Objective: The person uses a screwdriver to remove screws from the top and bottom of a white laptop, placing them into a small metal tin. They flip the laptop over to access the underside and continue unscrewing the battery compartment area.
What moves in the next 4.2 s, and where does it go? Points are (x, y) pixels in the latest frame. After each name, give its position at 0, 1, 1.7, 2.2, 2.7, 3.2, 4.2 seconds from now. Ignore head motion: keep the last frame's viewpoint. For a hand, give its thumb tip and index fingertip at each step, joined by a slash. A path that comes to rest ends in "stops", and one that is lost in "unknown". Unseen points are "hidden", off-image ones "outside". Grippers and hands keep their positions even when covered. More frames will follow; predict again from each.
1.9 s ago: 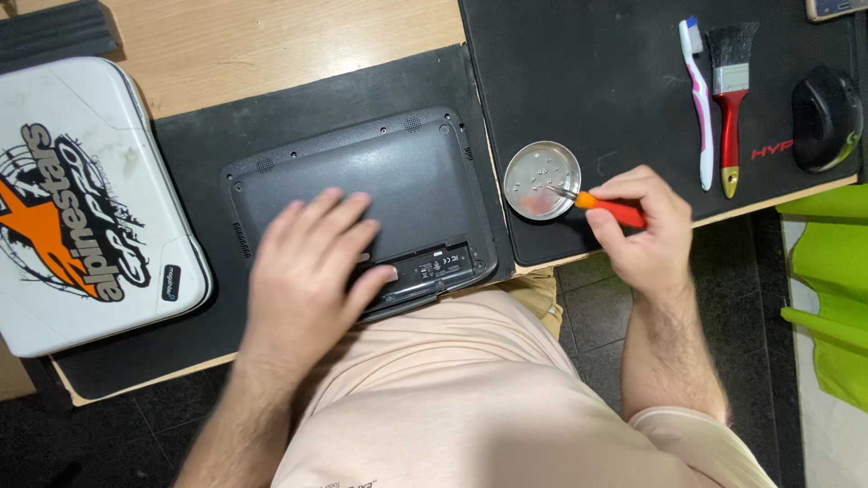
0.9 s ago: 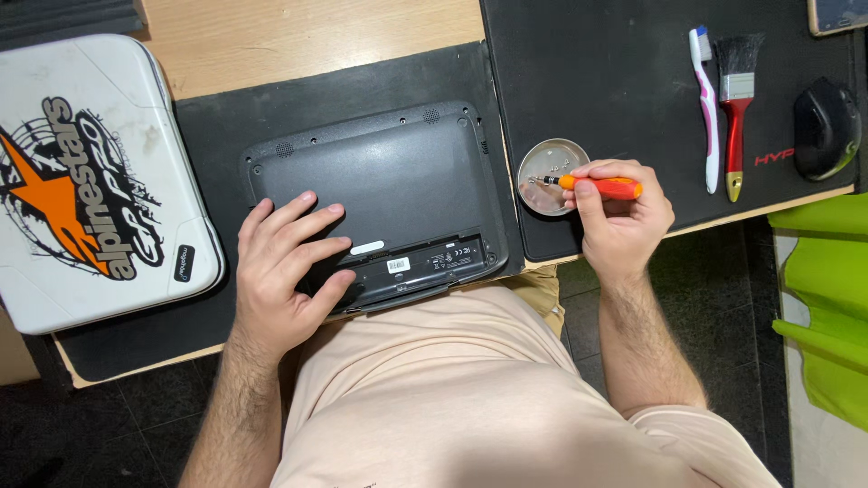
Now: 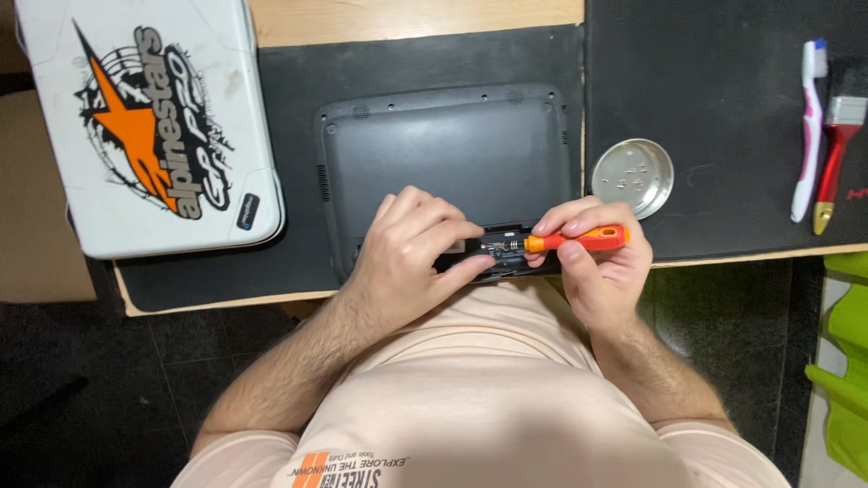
orange and red screwdriver: (567, 240) (553, 243) (528, 244) (499, 259) (497, 262) (500, 260) (454, 258)
left hand: (492, 255)/(480, 235) (482, 241)/(475, 245) (434, 283)/(413, 274) (432, 280)/(409, 279) (430, 281)/(410, 279) (430, 281)/(409, 276) (392, 288)/(389, 278)
right hand: (568, 237)/(576, 231) (548, 240)/(561, 234) (512, 244)/(530, 231) (479, 261)/(489, 251) (475, 263)/(480, 255) (476, 261)/(484, 253) (437, 268)/(456, 248)

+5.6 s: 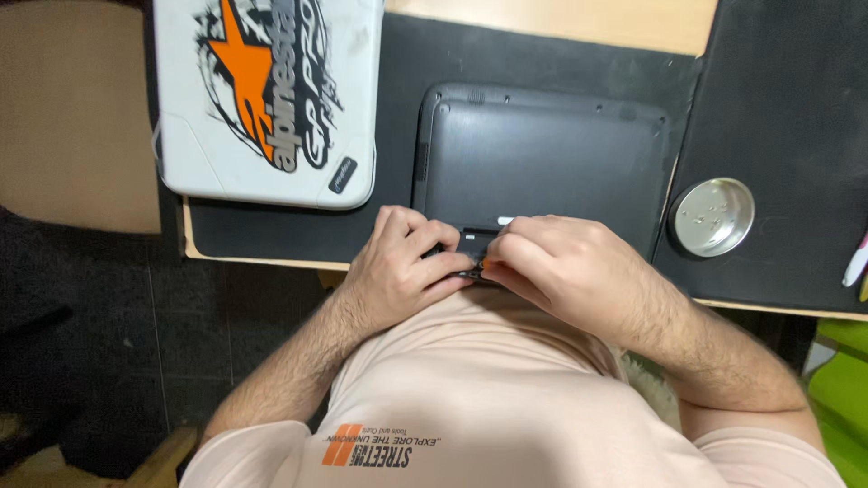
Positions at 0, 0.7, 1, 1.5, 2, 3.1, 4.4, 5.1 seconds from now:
orange and red screwdriver: (484, 264) hidden hidden hidden hidden hidden (546, 304) (801, 264)
left hand: (474, 280)/(466, 264) (477, 281)/(461, 266) (474, 280)/(462, 266) (475, 281)/(457, 266) (477, 282)/(452, 269) (477, 275)/(457, 265) (469, 279)/(468, 266) (514, 273)/(473, 263)
right hand: (490, 259)/(504, 258) (481, 280)/(502, 275) (483, 267)/(499, 264) (483, 277)/(491, 266) (488, 277)/(496, 270) (475, 282)/(480, 277) (537, 316)/(537, 312) (794, 250)/(812, 254)

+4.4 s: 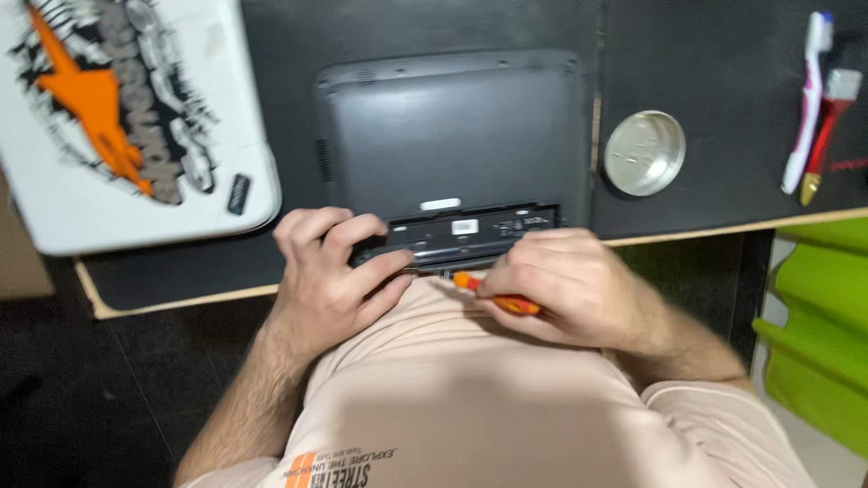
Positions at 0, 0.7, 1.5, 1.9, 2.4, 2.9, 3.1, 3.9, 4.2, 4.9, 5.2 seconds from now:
orange and red screwdriver: (483, 287) (738, 178) (732, 161) (731, 162) (675, 206) (580, 214) (578, 215) (576, 220) (578, 221) (565, 235) (560, 236)
left hand: (411, 275)/(408, 262) (456, 258)/(410, 258) (511, 256)/(522, 171) (508, 257)/(522, 173) (521, 249)/(509, 195) (518, 229)/(506, 211) (512, 220)/(502, 216) (509, 219)/(495, 220) (511, 223)/(501, 211) (411, 187)/(444, 194) (392, 180)/(415, 189)
right hand: (476, 303)/(476, 297) (728, 166)/(747, 165) (719, 143)/(740, 150) (720, 144)/(742, 150) (672, 202)/(689, 192) (579, 208)/(596, 202) (577, 209)/(594, 203) (565, 215)/(586, 211) (566, 217)/(587, 212) (539, 237)/(567, 215) (538, 237)/(563, 217)

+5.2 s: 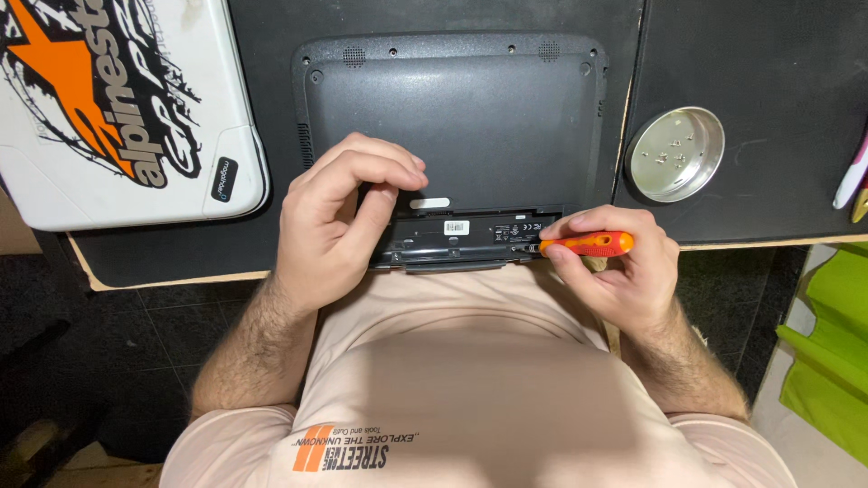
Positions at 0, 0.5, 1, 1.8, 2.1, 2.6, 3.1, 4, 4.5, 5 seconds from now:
left hand: (389, 175)/(415, 187) (416, 196)/(432, 213) (476, 260)/(478, 261) (482, 263)/(506, 265) (485, 266)/(506, 269) (491, 269)/(498, 269) (488, 269)/(504, 268) (483, 265)/(507, 264) (474, 265)/(503, 266) (485, 272)/(500, 270)
right hand: (550, 243)/(582, 225) (545, 249)/(572, 235) (543, 248)/(569, 234) (520, 281)/(577, 287) (551, 269)/(573, 292) (509, 268)/(574, 283) (557, 261)/(566, 292) (556, 269)/(551, 293) (555, 268)/(548, 291) (549, 287)/(554, 300)

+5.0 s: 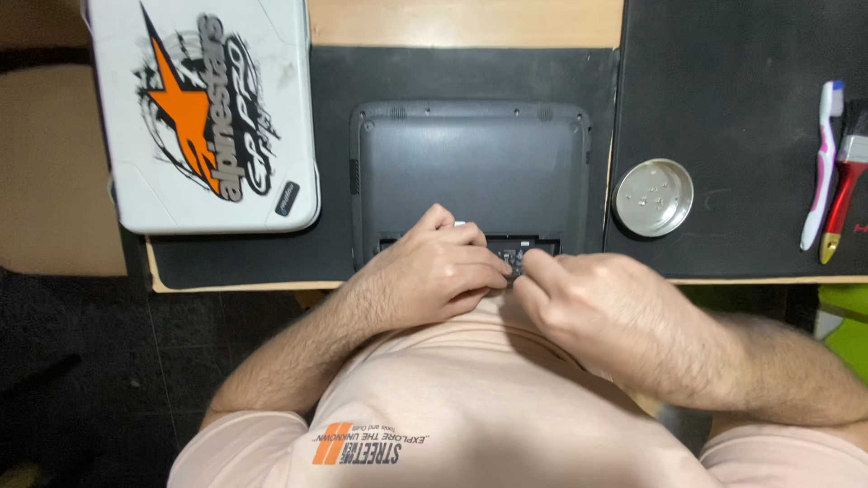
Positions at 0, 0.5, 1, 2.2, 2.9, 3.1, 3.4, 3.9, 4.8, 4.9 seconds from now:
orange and red screwdriver: hidden (525, 272) (605, 295) (725, 228) (701, 225) (695, 223) (696, 222) (713, 223) (590, 246) (605, 245)
left hand: (491, 286)/(505, 285) (492, 282)/(486, 286) (481, 275)/(476, 268) (439, 238)/(436, 242) (441, 238)/(435, 242) (443, 237)/(437, 241) (445, 239)/(439, 241) (438, 234)/(431, 242) (490, 269)/(481, 261) (494, 275)/(488, 264)
right hand: (546, 299)/(551, 309) (555, 271)/(567, 305) (580, 285)/(590, 288) (704, 213)/(742, 217) (676, 210)/(712, 221) (671, 209)/(705, 220) (670, 209)/(702, 221) (699, 212)/(741, 218) (567, 241)/(599, 235) (587, 236)/(618, 231)

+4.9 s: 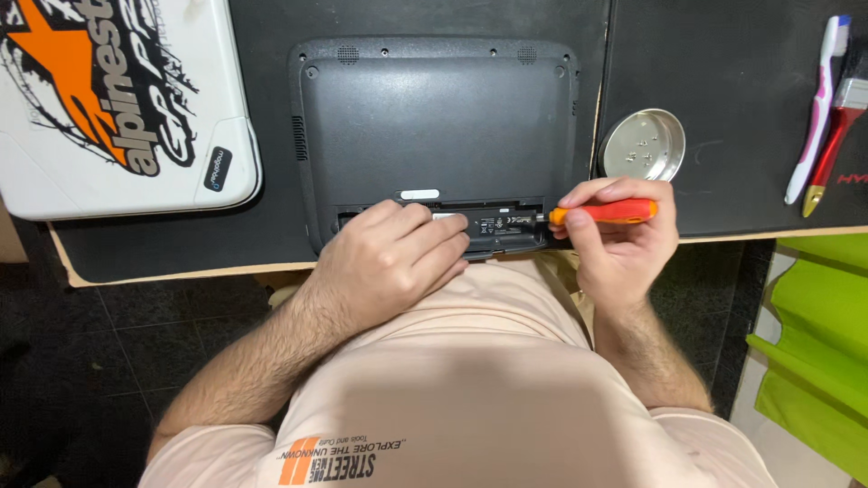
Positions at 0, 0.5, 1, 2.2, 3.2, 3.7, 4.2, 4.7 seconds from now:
orange and red screwdriver: (591, 214) (599, 229) (596, 233) (583, 239) hidden hidden hidden hidden
left hand: (470, 255)/(463, 241) (510, 256)/(507, 242) (508, 257)/(505, 240) (507, 257)/(509, 244) (507, 245)/(517, 243) stops
right hand: (572, 205)/(606, 198) (574, 216)/(607, 220) (564, 219)/(596, 226) (553, 220)/(581, 230) (551, 224)/(586, 244) (582, 232)/(571, 245) (573, 232)/(567, 247) (571, 232)/(564, 240)

